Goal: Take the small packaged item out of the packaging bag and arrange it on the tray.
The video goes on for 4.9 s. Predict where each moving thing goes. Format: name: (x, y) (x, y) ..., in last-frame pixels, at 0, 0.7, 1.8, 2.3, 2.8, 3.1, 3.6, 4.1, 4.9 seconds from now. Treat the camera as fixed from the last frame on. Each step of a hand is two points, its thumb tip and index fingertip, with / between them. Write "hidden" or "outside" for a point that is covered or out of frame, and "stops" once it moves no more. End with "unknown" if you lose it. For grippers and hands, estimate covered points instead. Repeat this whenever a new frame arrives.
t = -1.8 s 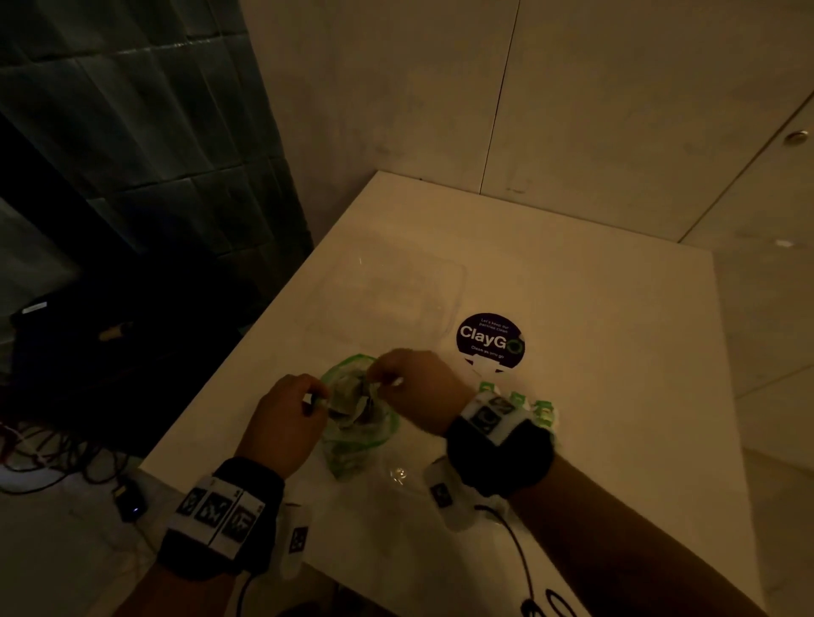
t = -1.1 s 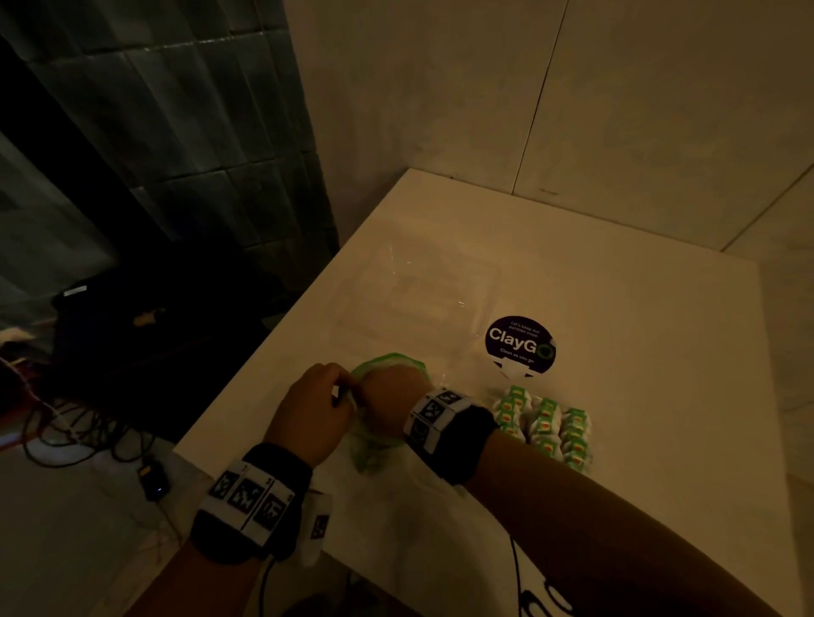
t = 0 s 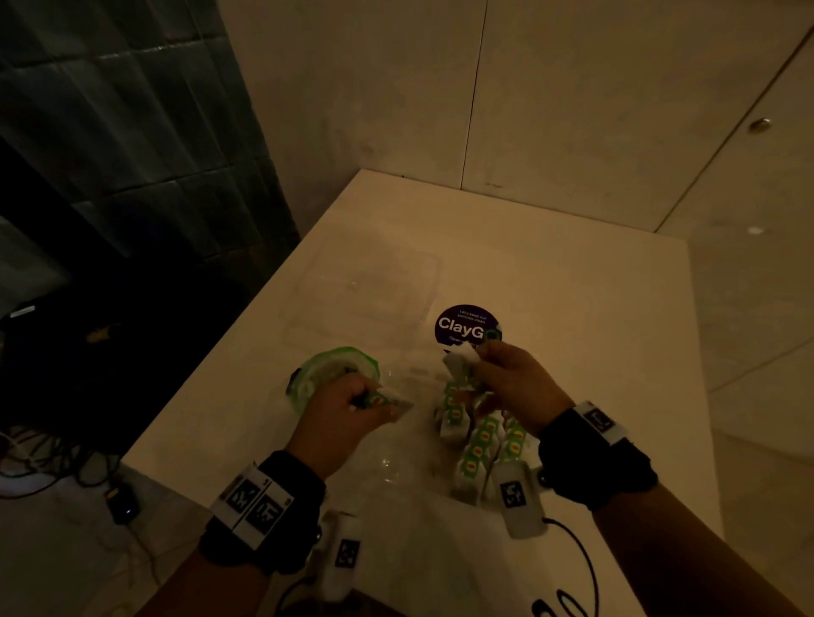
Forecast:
green plastic packaging bag: (328, 385) (328, 385) (328, 385) (310, 399) (306, 382) (316, 407) (319, 389) stops
tea bag with green tag: (388, 403) (418, 431) hidden hidden hidden hidden hidden hidden hidden
tea bag with green tag: hidden hidden hidden hidden hidden (330, 400) (438, 411) (440, 443) hidden
tea bag with green tag: hidden hidden hidden hidden hidden hidden (325, 380) (395, 433) hidden
left hand: (399, 406)/(385, 405) (426, 430)/(425, 421) (425, 445)/(425, 433) (302, 400)/(303, 391) (321, 403)/(313, 396) (325, 403)/(310, 397) (326, 367)/(314, 376) (390, 425)/(391, 422) (423, 419)/(425, 417)
right hand: (465, 361)/(464, 370) (456, 414)/(457, 420) (457, 417)/(456, 425) (324, 404)/(323, 400) (328, 407)/(334, 412) (325, 377)/(326, 376) (447, 399)/(448, 393) (446, 438)/(442, 438) (455, 454)/(453, 451)

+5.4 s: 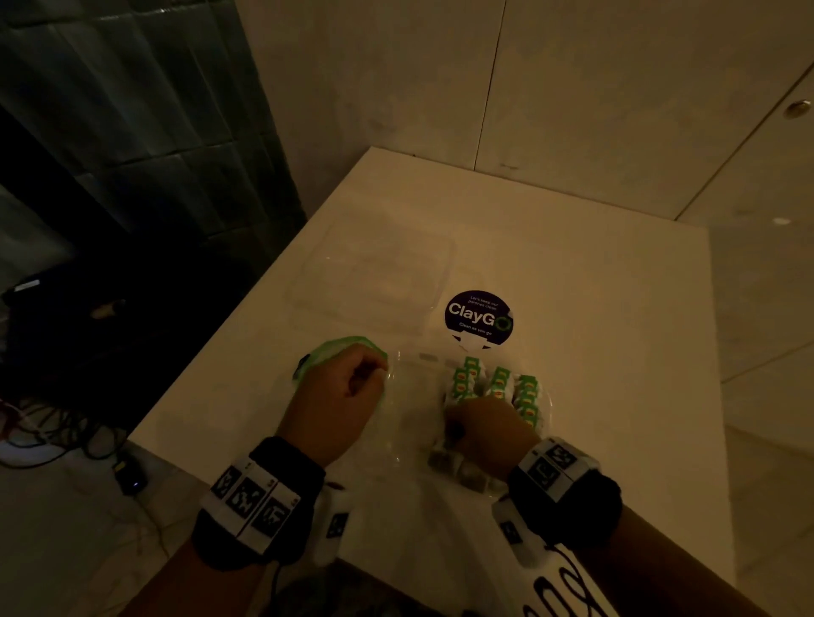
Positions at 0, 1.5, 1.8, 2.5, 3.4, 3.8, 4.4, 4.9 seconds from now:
green plastic packaging bag: (333, 356) (312, 364) (291, 389) (319, 401) (310, 382) stops
bunch of tea bags: hidden hidden hidden (328, 361) (404, 370) (393, 379) (358, 367) (371, 419)
tea bag with green tag: hidden hidden hidden hidden hidden (452, 321) (422, 265) (509, 232)
left hand: (380, 372)/(389, 373) (301, 381)/(320, 362) (291, 374)/(302, 346) (299, 365)/(310, 336) (390, 328)/(424, 331) (377, 346)/(393, 336) (341, 321)/(362, 329) (379, 369)/(387, 378)
right hand: (455, 433)/(443, 424) (322, 390)/(319, 363) (313, 390)/(314, 383) (342, 343)/(323, 328) (427, 355)/(393, 323) (460, 307)/(428, 292) (433, 250)/(403, 228) (525, 198)/(500, 225)

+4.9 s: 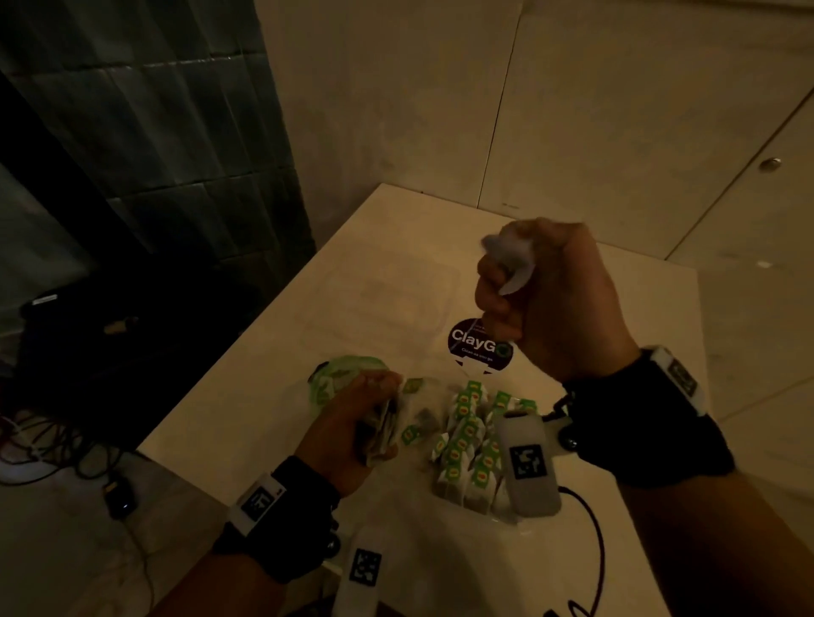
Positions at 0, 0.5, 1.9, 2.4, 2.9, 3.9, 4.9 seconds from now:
bunch of tea bags: (380, 429) (418, 416) (403, 416) (399, 422) (397, 426) (385, 419) (409, 382)
tea bag with green tag: (511, 260) (442, 352) (479, 360) (438, 386) (422, 330) (436, 314) (436, 369)
left hand: (389, 382)/(396, 390) (442, 371)/(448, 347) (424, 372)/(433, 380) (412, 386)/(417, 390) (419, 389)/(428, 388) (415, 386)/(424, 383) (418, 351)/(437, 341)
right hand: (525, 232)/(503, 254) (456, 337)/(434, 323) (464, 337)/(464, 345) (421, 355)/(427, 363) (440, 316)/(427, 315) (450, 305)/(448, 312) (436, 355)/(435, 378)

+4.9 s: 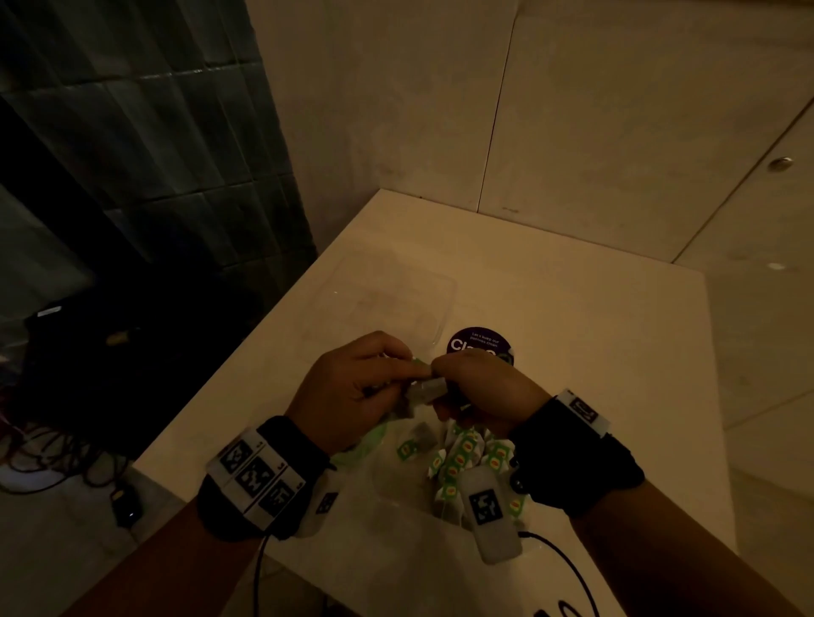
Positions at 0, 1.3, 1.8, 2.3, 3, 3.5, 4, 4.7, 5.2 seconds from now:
bunch of tea bags: (398, 405) (393, 427) (403, 447) (386, 498) (391, 519) (390, 542) (392, 541) (418, 512) (415, 530)
tea bag with green tag: (427, 391) (422, 372) (431, 391) (433, 419) (434, 406) hidden hidden hidden hidden
tea bag with green tag: (417, 441) (417, 441) (417, 441) (417, 441) (417, 441) (406, 444) (409, 411) (432, 419) (431, 417)
left hand: (408, 372)/(428, 361) (417, 375)/(428, 369) (434, 403)/(423, 404) (409, 448)/(422, 430) (423, 476)/(433, 461) (423, 500)/(436, 481) (422, 494)/(426, 480) (426, 465)/(420, 464) (429, 473)/(430, 463)
right hand: (428, 374)/(426, 399) (429, 363)/(425, 371) (440, 377)/(431, 379) (440, 394)/(435, 396) (444, 391)/(443, 389) (415, 433)/(411, 429) (411, 395)/(416, 386) (432, 410)/(431, 411) (453, 395)/(441, 393)

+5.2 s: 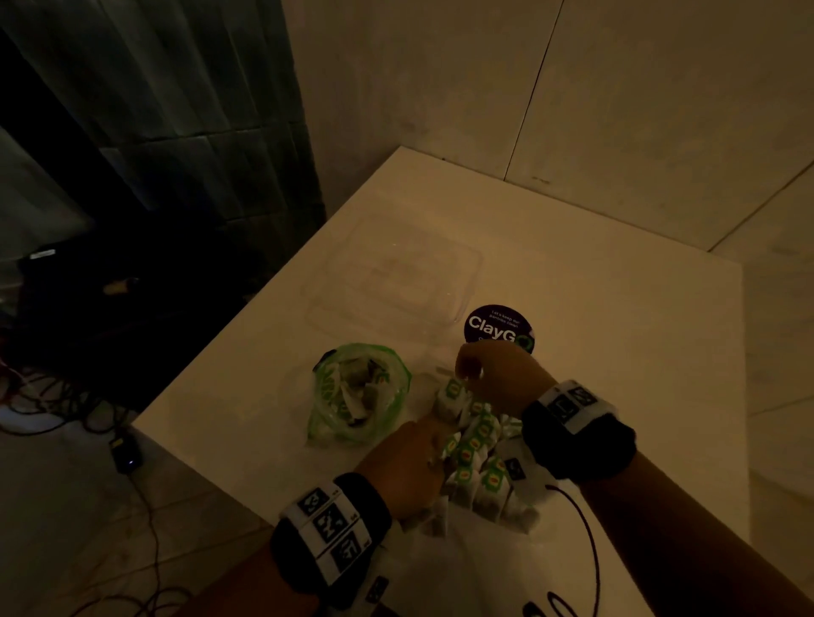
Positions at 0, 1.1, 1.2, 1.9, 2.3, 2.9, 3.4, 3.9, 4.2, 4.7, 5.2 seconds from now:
bunch of tea bags: (429, 515) (402, 520) (407, 500) (402, 475) (391, 476) (365, 462) (385, 441) (390, 463) (398, 476) (375, 486) (367, 482)
tea bag with green tag: hidden hidden hidden (445, 433) (448, 410) (441, 412) hidden hidden hidden hidden hidden
tea bag with green tag: hidden hidden hidden hidden hidden hidden hidden (441, 415) (456, 401) (445, 409) (443, 415)
left hand: (446, 458)/(447, 447) (423, 472)/(421, 471) (418, 456)/(418, 460) (418, 430)/(428, 420) (410, 437)/(426, 430) (380, 422)/(394, 414) (392, 402)/(411, 392) (401, 416)/(417, 403) (411, 421)/(431, 421) (387, 438)/(408, 445) (370, 434)/(398, 442)
right hand: (474, 377)/(461, 375) (463, 382)/(462, 380) (467, 371)/(468, 369) (452, 429)/(447, 413) (461, 422)/(460, 413) (461, 405)/(446, 403) (436, 416)/(426, 396) (446, 412)/(444, 396) (450, 407)/(460, 419) (469, 400)/(461, 372) (455, 415)/(451, 414)

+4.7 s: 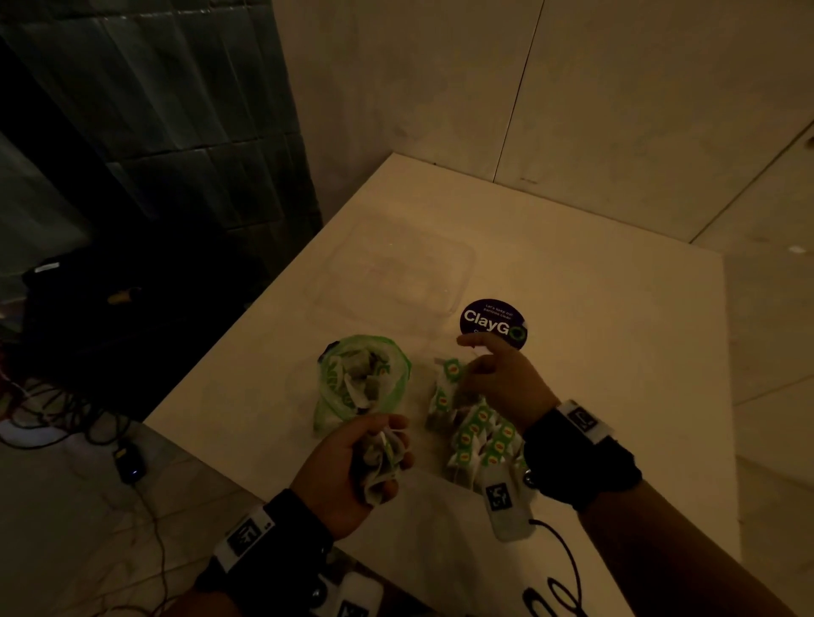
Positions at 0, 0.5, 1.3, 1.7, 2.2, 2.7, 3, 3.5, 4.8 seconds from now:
bunch of tea bags: (380, 463) (373, 461) (404, 458) (403, 466) (402, 436) (402, 473) (379, 488) (386, 472) (399, 487)
tea bag with green tag: hidden hidden (418, 416) (438, 405) (441, 408) (444, 411) (433, 430) (437, 432) hidden
left hand: (390, 418)/(410, 425) (374, 416)/(400, 423) (407, 419)/(426, 408) (410, 414)/(422, 408) (433, 421)/(431, 425) (417, 447)/(419, 462) (390, 455)/(407, 470) (383, 458)/(410, 449) (429, 436)/(435, 427)
right hand: (466, 383)/(458, 357) (454, 400)/(449, 398) (423, 411)/(431, 417) (447, 396)/(446, 376) (426, 404)/(422, 403) (450, 407)/(452, 411) (446, 426)/(443, 429) (454, 407)/(462, 414) (436, 405)/(449, 426)

